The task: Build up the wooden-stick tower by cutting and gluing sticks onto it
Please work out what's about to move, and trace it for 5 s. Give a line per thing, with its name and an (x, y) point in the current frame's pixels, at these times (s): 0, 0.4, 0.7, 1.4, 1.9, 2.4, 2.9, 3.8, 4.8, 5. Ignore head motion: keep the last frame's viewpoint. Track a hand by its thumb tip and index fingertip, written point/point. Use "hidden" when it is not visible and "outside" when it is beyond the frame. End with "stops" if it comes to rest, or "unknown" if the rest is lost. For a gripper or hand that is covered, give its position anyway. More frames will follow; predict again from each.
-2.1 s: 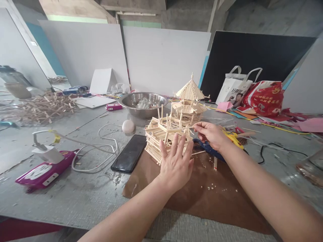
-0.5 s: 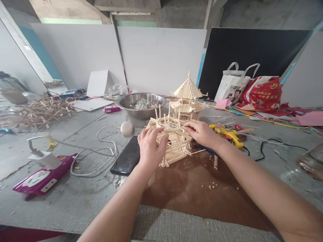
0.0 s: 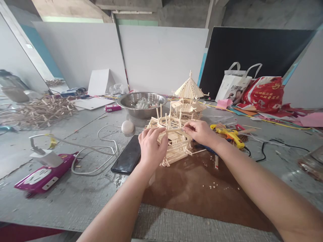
thin wooden stick: (174, 130) (174, 129) (174, 129) (175, 129) (194, 130) (193, 150) (198, 161) (203, 159) (207, 155) (211, 161)
blue-handled cutter: (204, 147) (204, 147) (204, 147) (204, 147) (204, 147) (204, 147) (204, 147) (204, 147) (234, 128) (232, 135)
left hand: (165, 135)/(166, 131) (165, 136)/(167, 131) (165, 136)/(167, 131) (166, 136)/(167, 128) (195, 168)/(199, 165) (186, 154)/(188, 154) (196, 166)/(197, 158) (194, 162)/(192, 168) (198, 161)/(199, 164) (200, 164)/(202, 170)
right hand: (183, 129)/(184, 131) (182, 129)/(182, 129) (183, 129)/(180, 130) (184, 130)/(182, 131) (200, 132)/(197, 132) (206, 152)/(203, 154) (205, 162)/(202, 162) (207, 155)/(205, 148) (226, 141)/(228, 143) (222, 146)/(223, 149)

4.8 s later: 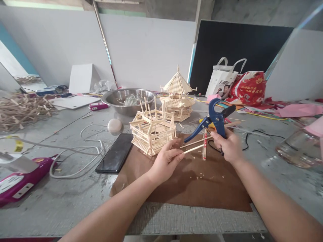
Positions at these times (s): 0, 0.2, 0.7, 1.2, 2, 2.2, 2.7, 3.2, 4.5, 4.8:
thin wooden stick: (193, 149) (196, 154) (204, 166) (180, 137) (188, 142) (188, 142) (187, 142) (187, 141) (189, 152) (184, 157)
blue-handled cutter: (213, 121) (209, 127) (212, 132) (198, 140) (188, 151) (189, 151) (188, 151) (188, 151) (205, 155) (204, 154)
left hand: (184, 155)/(186, 159) (186, 158)/(188, 164) (195, 169)/(196, 177) (176, 146)/(178, 152) (179, 152)/(179, 163) (179, 152)/(179, 163) (180, 151)/(180, 162) (179, 150)/(178, 163) (182, 158)/(184, 155) (182, 158)/(183, 155)
right hand: (211, 134)/(213, 137) (207, 140)/(208, 142) (213, 143)/(194, 143) (198, 150)/(197, 139) (195, 160)/(189, 147) (195, 160)/(190, 147) (195, 160)/(189, 149) (194, 159)/(189, 148) (198, 144)/(209, 163) (199, 143)/(209, 165)

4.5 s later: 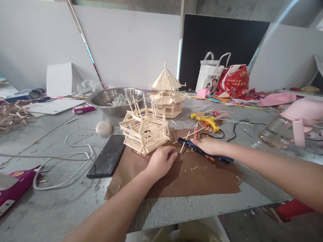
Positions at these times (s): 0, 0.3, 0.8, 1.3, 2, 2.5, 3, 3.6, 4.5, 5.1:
thin wooden stick: (182, 147) (177, 152) (178, 155) (176, 157) (165, 138) (147, 121) stops
blue-handled cutter: (197, 148) (196, 147) (189, 131) (185, 132) (177, 136) stops
left hand: (176, 154)/(177, 150) (176, 153)/(177, 150) (177, 156)/(181, 150) (176, 157)/(175, 159) (160, 140)/(161, 140) (137, 130)/(137, 126) (139, 129)/(140, 125) (143, 130)/(142, 122) stops
right hand: (190, 138)/(201, 156) (190, 137)/(201, 157) (191, 130)/(198, 135) (183, 133)/(190, 129) (167, 137)/(169, 139) (155, 119)/(156, 120) stops

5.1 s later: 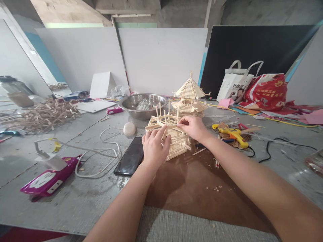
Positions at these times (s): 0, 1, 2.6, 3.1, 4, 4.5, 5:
thin wooden stick: (172, 125) (171, 125) (195, 163) (198, 165) (220, 190) hidden hidden
yellow hot glue gun: (232, 133) (232, 133) (232, 133) (229, 131) (219, 119) (202, 126) (193, 127)
left hand: (168, 136)/(167, 127) (168, 136)/(167, 128) (191, 164)/(195, 167) (198, 169)/(199, 164) (221, 194)/(215, 190) (221, 193)/(217, 193) (222, 196)/(218, 194)
right hand: (178, 125)/(179, 126) (178, 126)/(178, 126) (220, 131)/(218, 132) (235, 135)/(237, 140) (219, 124)/(216, 127) (196, 134)/(193, 136) (186, 133)/(197, 142)

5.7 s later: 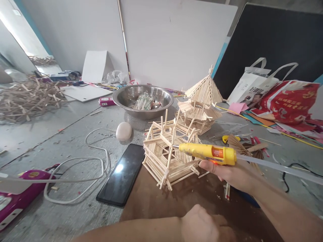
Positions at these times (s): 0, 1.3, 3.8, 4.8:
thin wooden stick: hidden hidden (239, 195) (196, 151)
yellow hot glue gun: (209, 153) (219, 152) (250, 148) (257, 151)
left hand: outside/(230, 241) outside/(230, 240) (233, 207)/(244, 198) (190, 163)/(191, 149)
right hand: (200, 162)/(201, 166) (208, 160)/(225, 180) (253, 140)/(254, 154) (210, 148)/(210, 152)

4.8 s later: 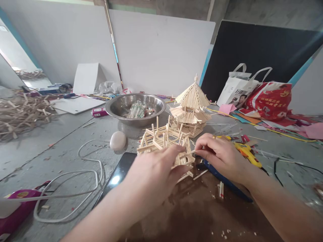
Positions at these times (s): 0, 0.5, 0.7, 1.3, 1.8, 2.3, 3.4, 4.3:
thin wooden stick: (186, 155) (172, 150) stops
left hand: (181, 166)/(181, 153) (162, 157)/(159, 144) (164, 156)/(161, 148) (168, 150)/(159, 156) (165, 149)/(158, 156) (165, 149)/(158, 156) (165, 150)/(160, 157) (158, 148)/(161, 145)
right hand: (198, 151)/(199, 154) (181, 148)/(181, 150) (181, 149)/(180, 150) (180, 150)/(179, 150) (182, 148)/(182, 148) (181, 148)/(180, 146) (180, 148)/(180, 146) (185, 146)/(183, 144)

